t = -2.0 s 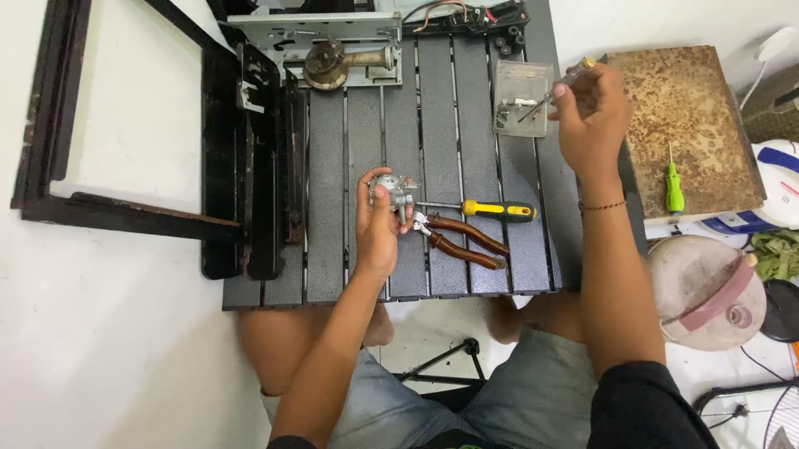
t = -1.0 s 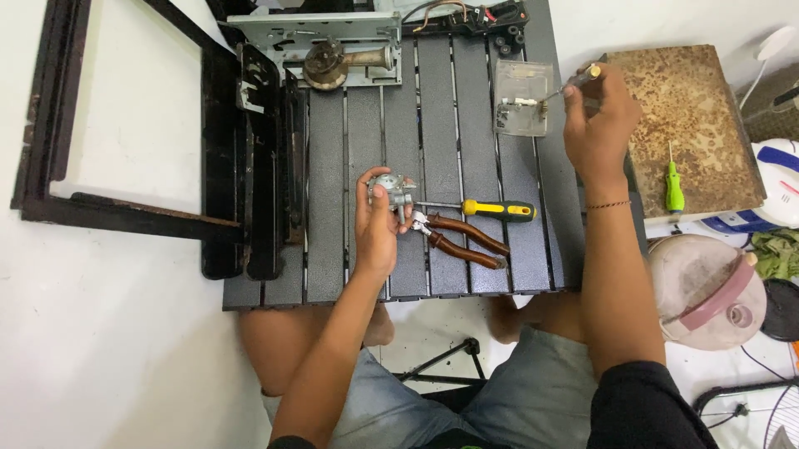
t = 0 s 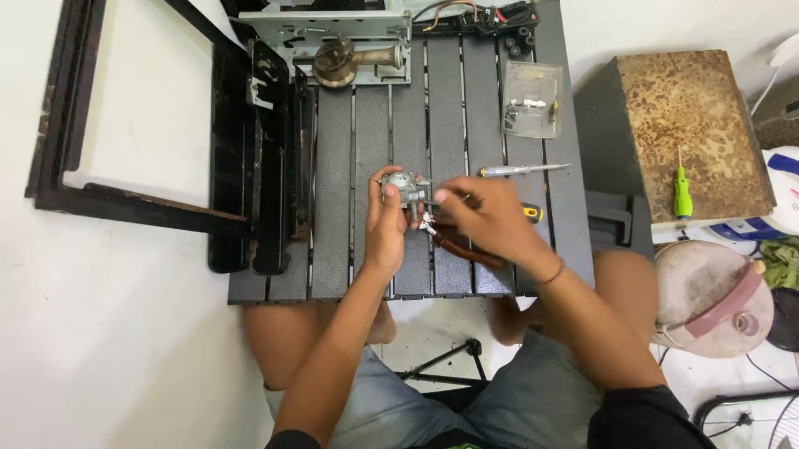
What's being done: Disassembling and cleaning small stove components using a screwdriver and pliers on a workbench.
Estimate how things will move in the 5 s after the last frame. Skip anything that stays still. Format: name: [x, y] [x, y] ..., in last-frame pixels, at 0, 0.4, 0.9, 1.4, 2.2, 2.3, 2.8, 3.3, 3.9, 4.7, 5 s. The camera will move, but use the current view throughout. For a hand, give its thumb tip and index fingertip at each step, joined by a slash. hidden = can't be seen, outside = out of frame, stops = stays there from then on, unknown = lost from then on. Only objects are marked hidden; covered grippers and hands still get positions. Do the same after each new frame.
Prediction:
small grey metal gas valve body: [404, 191] [405, 188] [408, 187] [409, 191] [402, 185] [400, 185] [402, 185] [407, 185] [415, 183] [387, 172] [392, 172]
small metal ring cap: hidden hidden hidden [424, 195] [570, 103] [561, 107] [553, 123] stops
left hand: [389, 187]/[398, 172] [398, 190]/[402, 172] [402, 188]/[399, 165] [395, 186]/[403, 169] [410, 188]/[401, 167] [410, 189]/[400, 168] [410, 190]/[401, 166] [415, 198]/[400, 163] [424, 196]/[405, 154] [393, 185]/[362, 144] [398, 185]/[369, 148]
right hand: [438, 192]/[434, 195] [429, 194]/[428, 196] [426, 201]/[426, 194] [420, 209]/[424, 186] [573, 104]/[577, 96] [562, 111]/[565, 103] [557, 126]/[553, 113] [432, 195]/[421, 191] [430, 193]/[430, 194] [519, 130]/[517, 119] [557, 119]/[548, 114]

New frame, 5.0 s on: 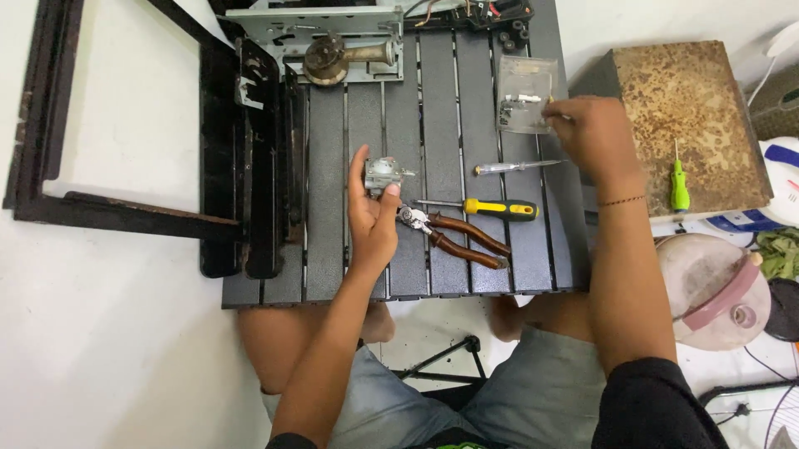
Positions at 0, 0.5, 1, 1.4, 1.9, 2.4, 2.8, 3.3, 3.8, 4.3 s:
small grey metal gas valve body: [383, 175] [384, 175] [382, 175] [386, 177] [399, 189] [417, 184] [430, 200] [385, 175] [378, 173] [379, 184]
left hand: [390, 188]/[360, 150] [391, 185]/[360, 149] [392, 189]/[361, 149] [383, 187]/[378, 151] [390, 194]/[396, 161] [395, 192]/[408, 163] [419, 204]/[419, 182] [367, 173]/[390, 166] [363, 173]/[380, 177] [374, 182]/[383, 160]
right hand: [551, 116]/[542, 112] [558, 113]/[545, 109] [559, 113]/[542, 103] [548, 111]/[543, 101] [417, 201]/[415, 185] [449, 171]/[444, 169] [440, 178]/[437, 172] [531, 180]/[523, 164] [488, 200]/[485, 187] [479, 204]/[471, 189]

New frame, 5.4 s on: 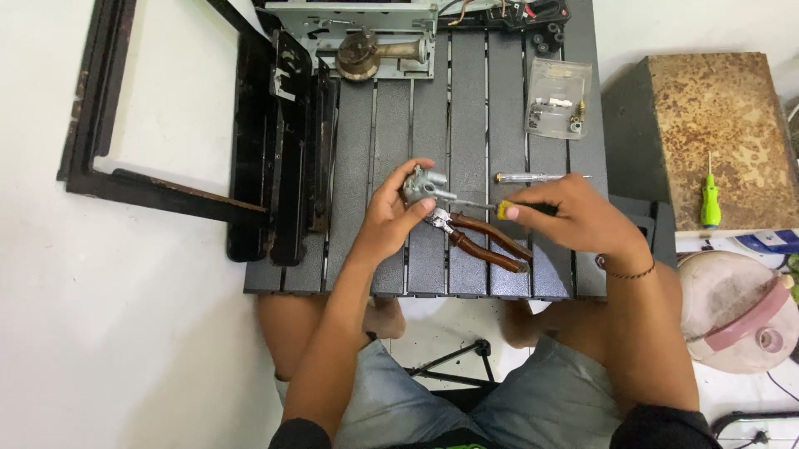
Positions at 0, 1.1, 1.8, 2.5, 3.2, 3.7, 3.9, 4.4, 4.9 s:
yellow and black screwdriver: [511, 210] [506, 200] [501, 209] [502, 203] [504, 203] [541, 215] stops
left hand: [435, 205]/[431, 166] [427, 190]/[421, 167] [419, 193]/[421, 167] [418, 189]/[422, 167] [432, 189]/[433, 165] [438, 193]/[436, 168] [441, 193]/[436, 167] [441, 193]/[436, 167] [430, 189]/[426, 164]
right hand: [510, 209]/[497, 213] [497, 215]/[511, 196] [501, 213]/[501, 224] [498, 214]/[500, 215] [456, 198]/[460, 180] [450, 195]/[451, 188] [452, 196]/[450, 190] [449, 194]/[452, 196] [564, 120]/[561, 111]

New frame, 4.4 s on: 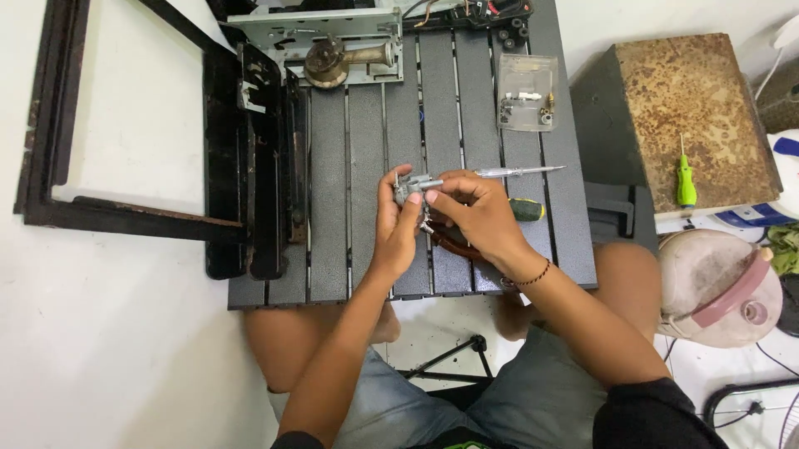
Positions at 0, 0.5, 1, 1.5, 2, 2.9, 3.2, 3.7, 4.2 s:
small grey metal gas valve body: [413, 188] [404, 184] [407, 185] [391, 182] [375, 177] [381, 177] [390, 184] [391, 193] [388, 186]
yellow and black screwdriver: [519, 208] [519, 208] [519, 208] [484, 201] [480, 195] [474, 191] [483, 204] [481, 208] [478, 202]
left hand: [416, 195]/[410, 168] [405, 191]/[400, 166] [408, 190]/[406, 168] [389, 183]/[392, 161] [389, 186]/[385, 157] [393, 190]/[390, 160] [403, 197]/[391, 163] [405, 211]/[393, 171] [399, 202]/[393, 172]
right hand: [424, 195]/[428, 196] [533, 114]/[528, 105] [560, 90]/[556, 80] [506, 214]/[508, 195] [498, 198]/[483, 188] [483, 195]/[470, 187] [503, 193]/[498, 216] [483, 196]/[493, 229] [489, 197]/[495, 213]

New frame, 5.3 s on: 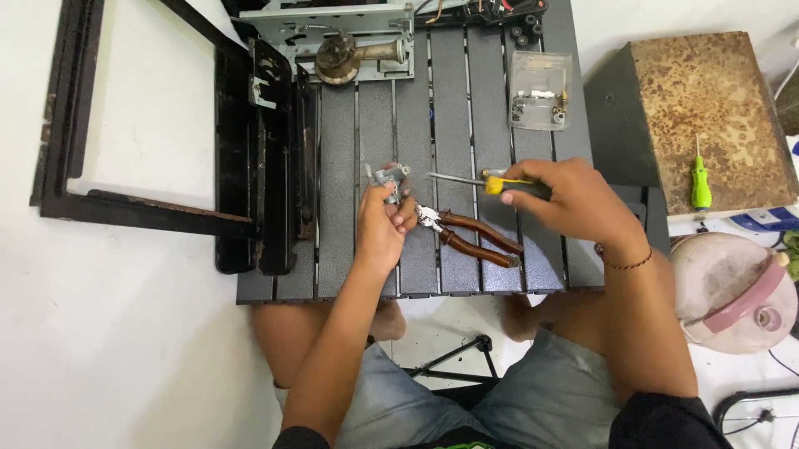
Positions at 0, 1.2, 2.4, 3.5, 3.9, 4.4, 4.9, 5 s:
small grey metal gas valve body: [388, 180] [420, 189] [418, 187] [411, 184] [412, 185] [405, 186] stops
yellow and black screwdriver: [502, 186] [523, 204] stops
left hand: [395, 184]/[397, 173] [418, 191]/[427, 175] [424, 195]/[417, 177] [422, 203]/[420, 171] [420, 202]/[419, 169] [402, 195]/[401, 168] [408, 197]/[400, 167] [408, 198]/[400, 167]
right hand: [509, 198]/[504, 183] [435, 203]/[436, 200] [436, 201]/[436, 194] [574, 89]/[569, 85] [562, 92]/[560, 85] [433, 193]/[425, 188] [427, 199]/[420, 193] [426, 201]/[422, 194]

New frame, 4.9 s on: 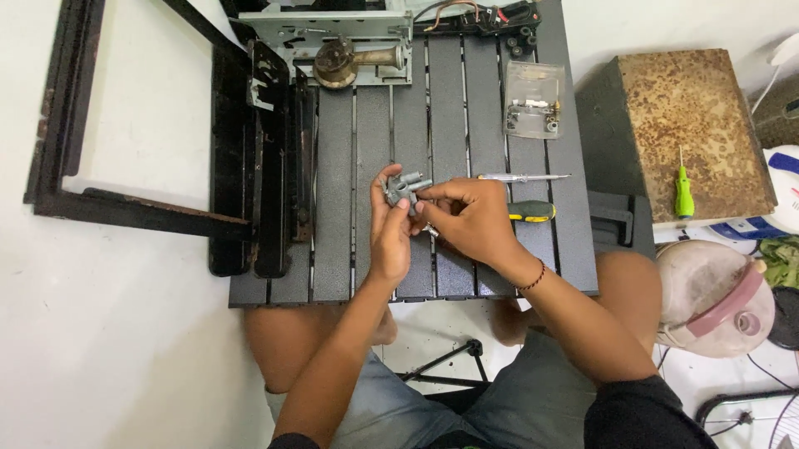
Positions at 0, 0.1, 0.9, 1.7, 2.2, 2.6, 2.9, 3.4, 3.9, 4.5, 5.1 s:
small grey metal gas valve body: [403, 190] [404, 190] [419, 200] [409, 191] [391, 177] [395, 182] [402, 193] [404, 197] [411, 210] [413, 213] [409, 204]
yellow and black screwdriver: [524, 212] [524, 212] [524, 212] [510, 207] [512, 198] [499, 193] [503, 191] [515, 194] [519, 215] [523, 199] [521, 200]
left hand: [406, 201]/[398, 171] [406, 202]/[398, 171] [442, 215]/[419, 178] [425, 205]/[413, 177] [386, 183]/[390, 176] [398, 196]/[398, 170] [409, 207]/[412, 176] [413, 214]/[419, 179] [418, 225]/[424, 188] [424, 228]/[424, 195] [421, 217]/[423, 187]
right hand: [425, 203]/[419, 196] [424, 205]/[420, 198] [562, 108]/[565, 103] [507, 213]/[512, 201] [513, 206]/[513, 196] [488, 205]/[474, 180] [483, 203]/[473, 183] [492, 204]/[474, 185] [494, 195]/[501, 236] [497, 202]/[513, 224] [499, 194]/[511, 222]

